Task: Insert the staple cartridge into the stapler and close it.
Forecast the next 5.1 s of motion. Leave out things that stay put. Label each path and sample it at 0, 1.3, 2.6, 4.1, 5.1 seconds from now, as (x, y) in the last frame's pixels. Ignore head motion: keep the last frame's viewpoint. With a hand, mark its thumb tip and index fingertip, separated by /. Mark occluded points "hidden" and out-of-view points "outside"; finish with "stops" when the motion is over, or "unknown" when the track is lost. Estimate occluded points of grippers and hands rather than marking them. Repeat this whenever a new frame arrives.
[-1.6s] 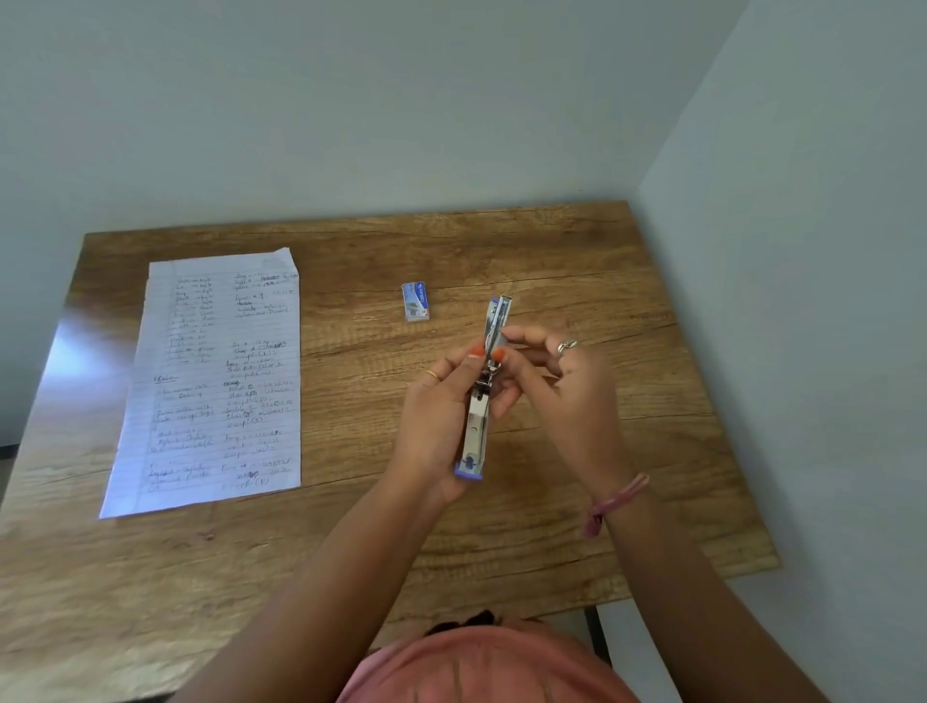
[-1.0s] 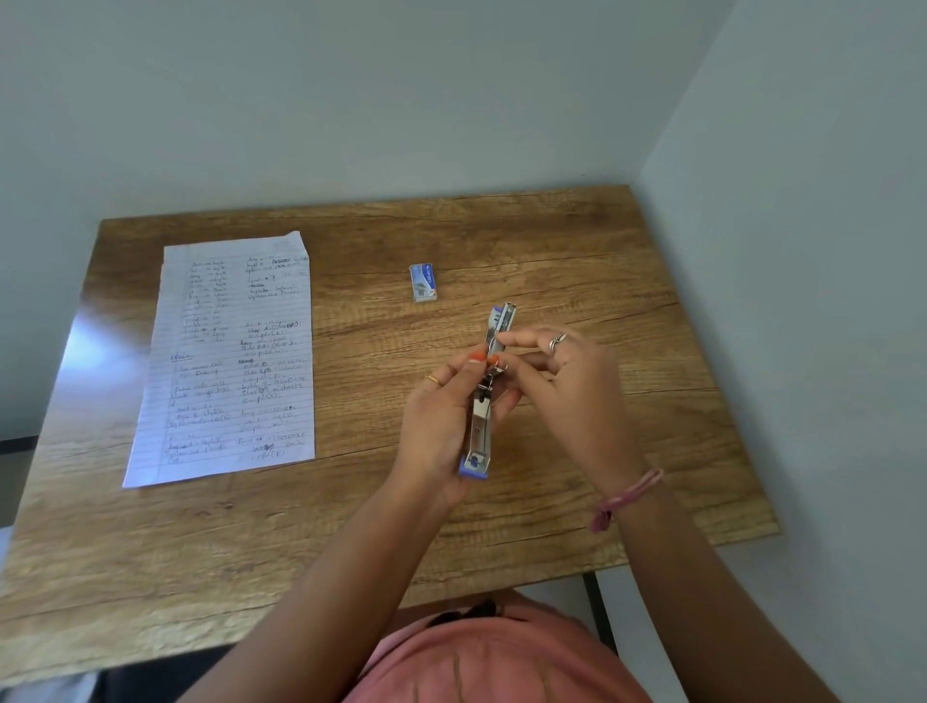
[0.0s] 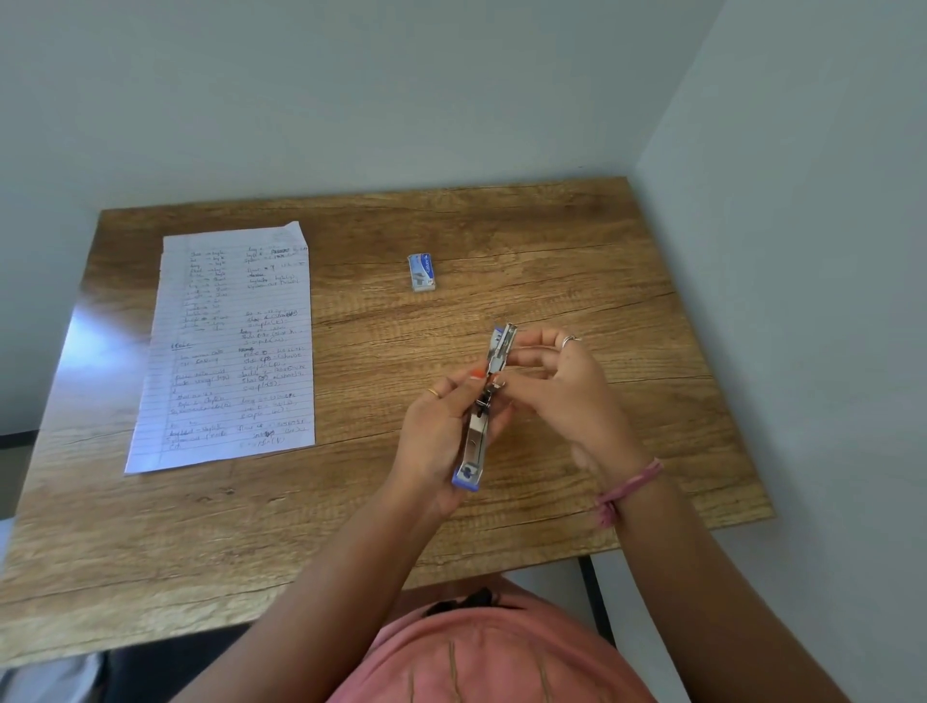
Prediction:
metal stapler with blue tips: (482, 406) (481, 407) (484, 416) (487, 410) (510, 389)
left hand: (482, 376)/(497, 364) (483, 379)/(498, 368) (478, 396)/(493, 384) (482, 394)/(497, 390) (501, 403)/(509, 387)
right hand: (485, 373)/(509, 339) (492, 366)/(514, 344) (497, 389)/(504, 363) (480, 466)/(491, 374) (501, 346)/(473, 364)

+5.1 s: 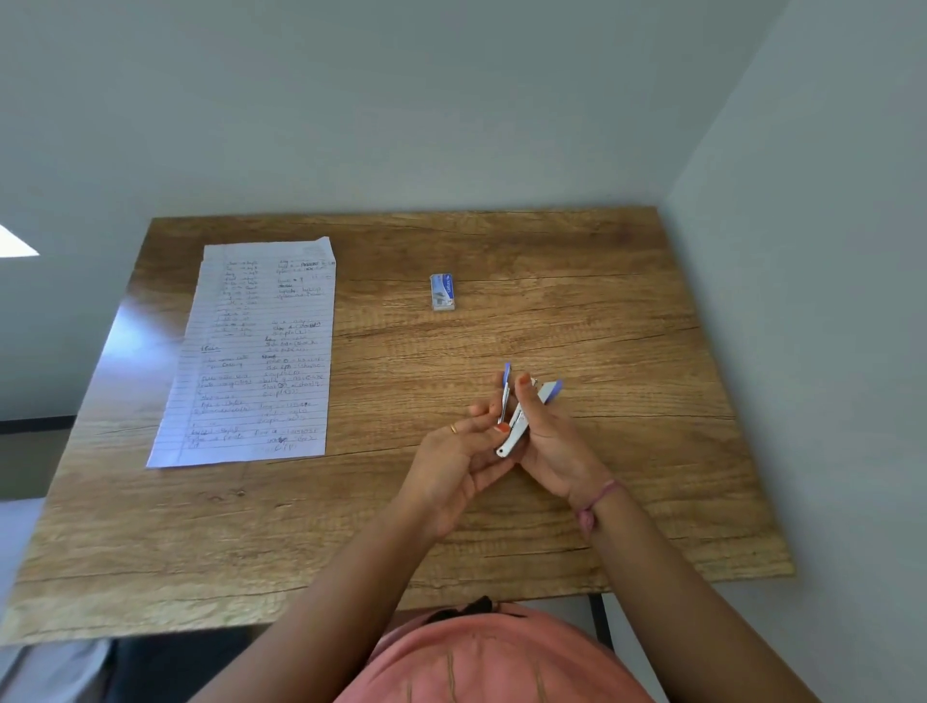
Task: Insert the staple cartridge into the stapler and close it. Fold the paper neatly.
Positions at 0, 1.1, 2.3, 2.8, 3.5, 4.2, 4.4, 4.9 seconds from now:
metal stapler with blue tips: (519, 416) (458, 389) (345, 347) (373, 341) (395, 363) stops
handwritten lined paper sheet: (255, 349) (255, 349) (245, 347) (278, 358) (296, 359) (299, 363) (298, 360) (275, 335)
left hand: (509, 429)/(518, 413) (395, 405)/(404, 400) (335, 369)/(306, 332) (369, 381)/(339, 340) (266, 345)/(221, 324) (254, 354)/(229, 332) (250, 348)/(225, 312) (232, 331)/(222, 315)
right hand: (511, 372)/(484, 387) (448, 372)/(468, 410) (369, 362)/(409, 339) (389, 362)/(441, 337) (381, 355)/(427, 324) (355, 362)/(377, 322) (355, 366)/(369, 322) (344, 331)/(343, 307)

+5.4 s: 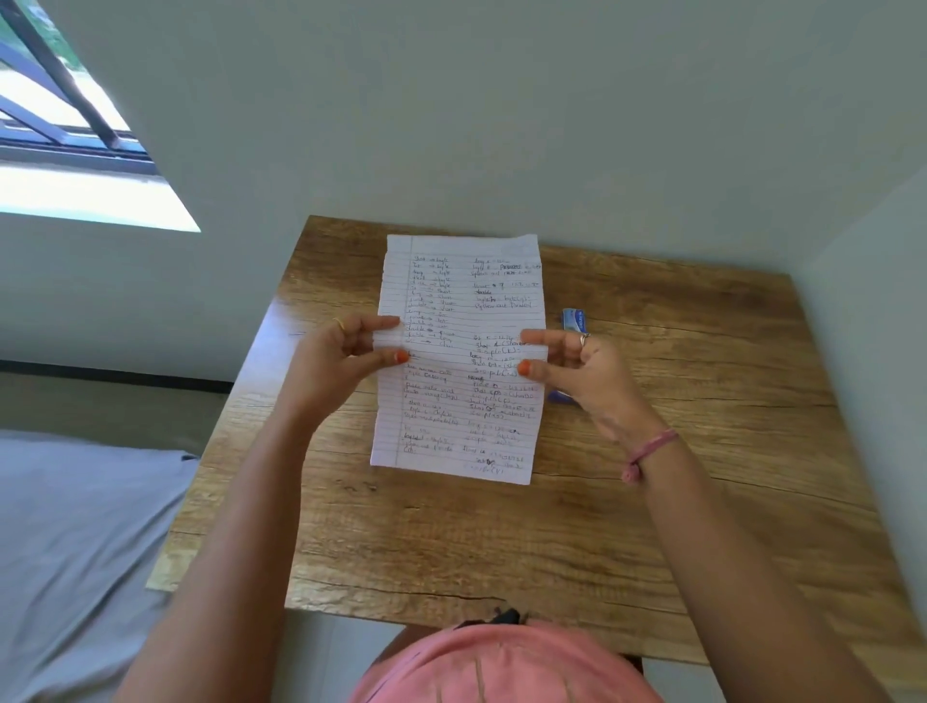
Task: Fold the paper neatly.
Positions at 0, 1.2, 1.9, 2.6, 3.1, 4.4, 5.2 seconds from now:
handwritten lined paper sheet: (461, 358) (490, 409) (454, 403) (453, 383) (455, 405) (471, 410) (482, 421)
left hand: (410, 354)/(402, 321) (412, 322)/(382, 352) (398, 339)/(384, 377) (412, 323)/(389, 339) (432, 325)/(427, 337) (444, 336)/(442, 344) (461, 337)/(456, 343)
right hand: (520, 369)/(521, 336) (562, 316)/(561, 327) (507, 356)/(511, 369) (510, 338)/(512, 350) (473, 342)/(471, 342) (457, 345)/(461, 348) (454, 351)/(461, 356)

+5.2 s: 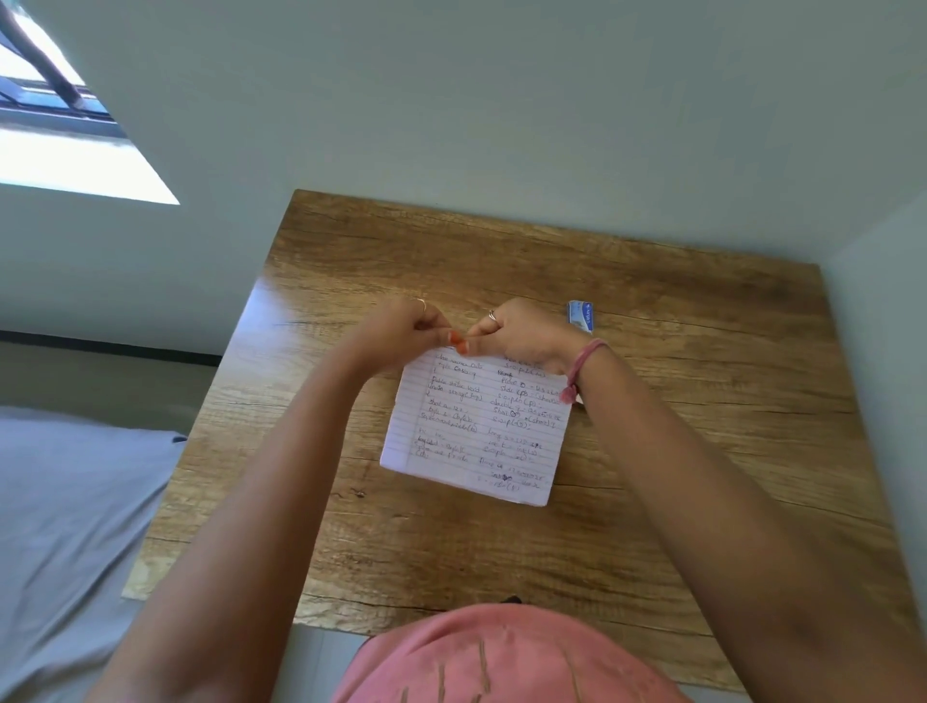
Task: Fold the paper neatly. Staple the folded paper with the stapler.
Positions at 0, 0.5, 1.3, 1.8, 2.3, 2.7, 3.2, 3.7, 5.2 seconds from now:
metal stapler with blue tips: (589, 405) (589, 405) (589, 405) (589, 405) (589, 405) (593, 393) (570, 400) (558, 413) (558, 426)
handwritten lined paper sheet: (478, 425) (434, 403) (464, 416) (493, 314) (481, 305) (461, 327) (487, 290) (517, 296) (512, 330)
left hand: (457, 334)/(451, 339) (423, 315)/(420, 316) (455, 329)/(456, 322) (469, 345)/(442, 352) (476, 359)/(461, 331) (460, 378)/(444, 354) (486, 358)/(466, 327) (507, 367)/(495, 329) (541, 375)/(520, 340)
right hand: (449, 350)/(457, 354) (507, 358)/(508, 366) (492, 357)/(489, 355) (545, 321)/(541, 323) (506, 348)/(505, 345) (565, 406)/(581, 357) (561, 386)/(543, 383) (543, 377)/(516, 386) (522, 376)/(505, 392)

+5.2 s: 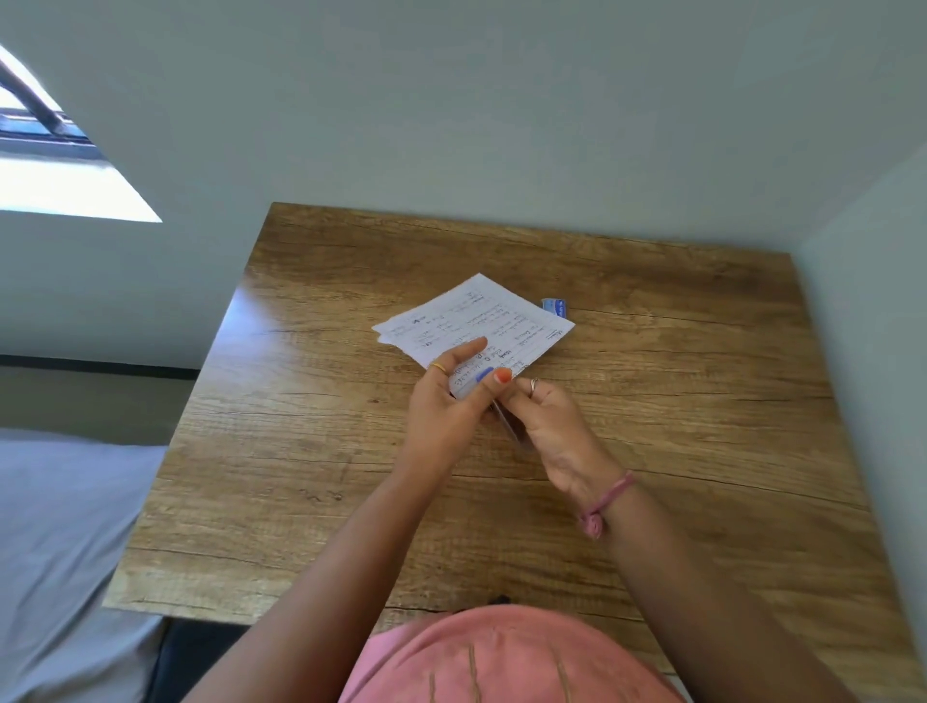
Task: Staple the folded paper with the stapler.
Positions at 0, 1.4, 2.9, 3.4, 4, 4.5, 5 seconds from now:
metal stapler with blue tips: (508, 416) (517, 391) (497, 386) (506, 389) hidden hidden hidden
handwritten lined paper sheet: (477, 328) (478, 317) (437, 288) (472, 298) (497, 393) (477, 362) (486, 406)
left hand: (506, 371)/(486, 338) (397, 331)/(358, 299) (409, 317)/(420, 301) (414, 319)/(427, 302) (424, 339)/(444, 342) (427, 386)/(431, 379) (413, 376)/(433, 363)
right hand: (488, 372)/(473, 389) (510, 355)/(488, 366) (487, 382)/(480, 372) (492, 394)/(511, 361) (530, 367)/(525, 363) (523, 374)/(510, 360) (527, 372)/(517, 368)

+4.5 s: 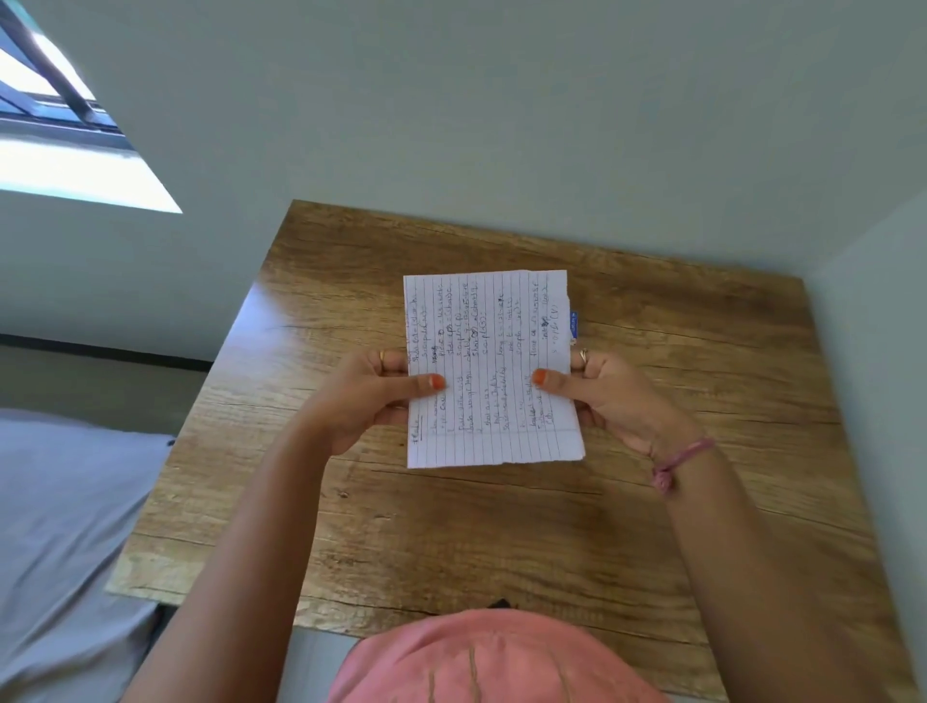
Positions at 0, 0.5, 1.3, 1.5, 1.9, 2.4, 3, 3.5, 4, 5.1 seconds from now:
handwritten lined paper sheet: (491, 368) (498, 412) (506, 389) (500, 388) (497, 391) (499, 420) (500, 430) (477, 408) (490, 424) (521, 320)
left hand: (441, 389)/(445, 382) (428, 378)/(448, 367) (444, 356)/(446, 367) (445, 354)/(430, 365) (446, 349)/(434, 342) (457, 361)/(447, 354) (472, 354)/(465, 355) (457, 332)/(450, 334) (480, 342)/(473, 342) (496, 371)/(486, 347)
right hand: (537, 382)/(524, 368) (540, 380)/(532, 376) (568, 356)/(564, 373) (566, 358)/(562, 376) (570, 367)/(563, 387) (551, 333)/(553, 355) (485, 376)/(485, 384) (561, 411)/(551, 420) (494, 384)/(497, 396) (499, 360)/(501, 345)

